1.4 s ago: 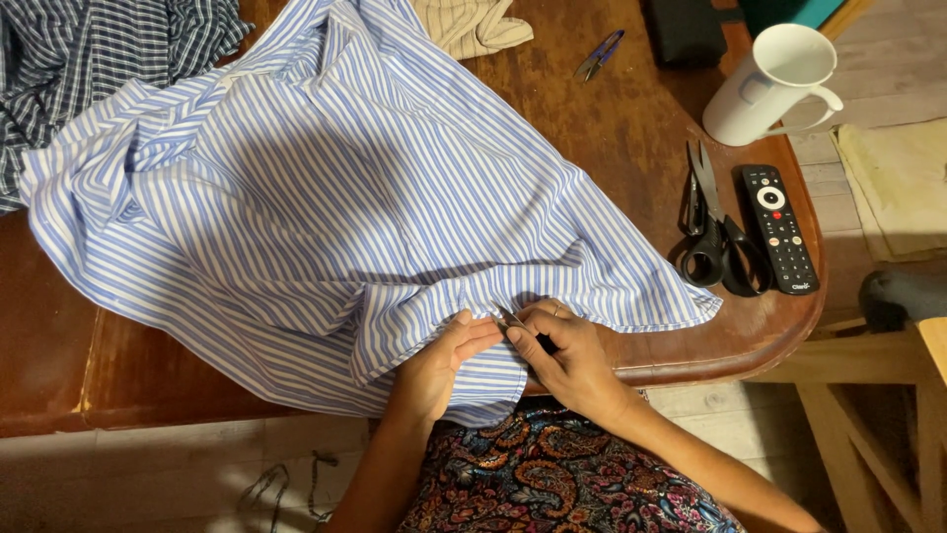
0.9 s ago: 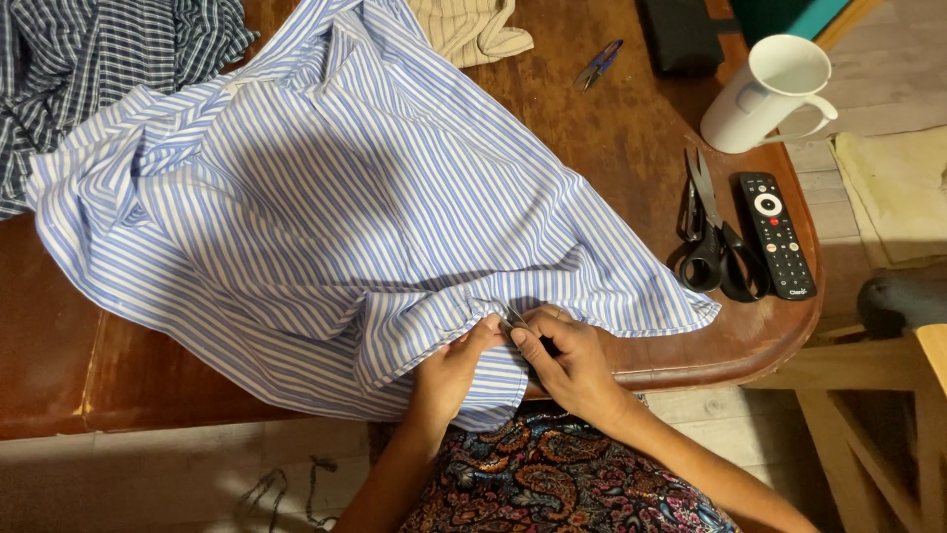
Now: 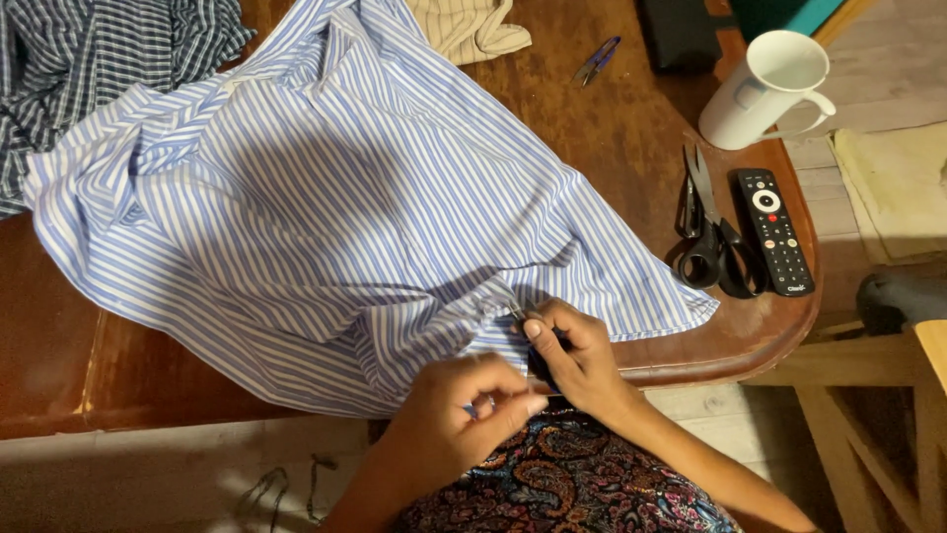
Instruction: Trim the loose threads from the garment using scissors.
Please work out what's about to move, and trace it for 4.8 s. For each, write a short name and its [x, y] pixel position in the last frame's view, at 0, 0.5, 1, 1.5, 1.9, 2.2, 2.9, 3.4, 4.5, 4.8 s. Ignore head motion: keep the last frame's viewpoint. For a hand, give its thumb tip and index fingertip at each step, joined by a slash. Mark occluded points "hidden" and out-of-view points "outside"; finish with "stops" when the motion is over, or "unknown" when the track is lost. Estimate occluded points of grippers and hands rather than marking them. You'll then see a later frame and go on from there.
blue and white striped shirt: [363, 209] [361, 216] [360, 219] [359, 220] stops
blue-handled thread snips: [533, 326] [528, 336] [562, 379] [552, 335] [573, 302] [574, 302] [543, 383] [526, 415] [526, 413] [588, 390]
left hand: [541, 407]/[523, 417] [504, 349]/[510, 346] [488, 353]/[494, 353] [470, 335]/[473, 335] [449, 339]/[454, 346] [452, 359]/[452, 372] [429, 364]/[435, 376] [444, 352]/[441, 367] [410, 391]/[407, 408] [152, 478]/[142, 454]
right hand: [530, 327]/[537, 346] [528, 339]/[525, 360] [549, 323]/[529, 368] [507, 359]/[524, 311] [540, 301]/[552, 297] [553, 301]/[550, 297] [549, 378]/[511, 390] [506, 390]/[498, 430] [506, 388]/[505, 432] [553, 421]/[547, 388]

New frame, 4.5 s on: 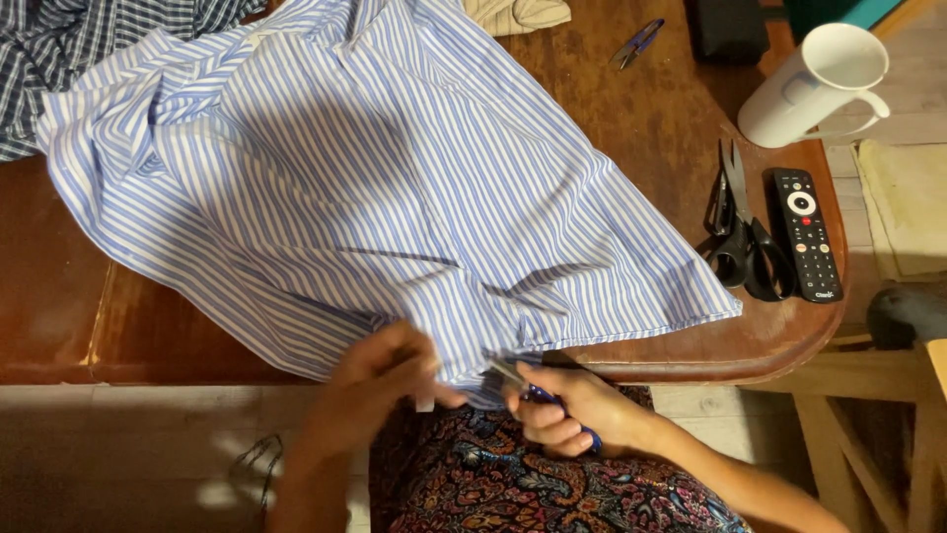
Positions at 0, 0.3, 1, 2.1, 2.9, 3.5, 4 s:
blue-handled thread snips: [542, 395] [610, 378] [587, 336] [564, 387] stops
left hand: [428, 364]/[423, 380] [155, 428]/[145, 403] [528, 342]/[510, 352] [507, 336]/[507, 332] stops
right hand: [523, 369]/[518, 412] [571, 406]/[567, 372] [556, 344]/[560, 324] [544, 351]/[524, 388] [545, 350]/[536, 385] stops

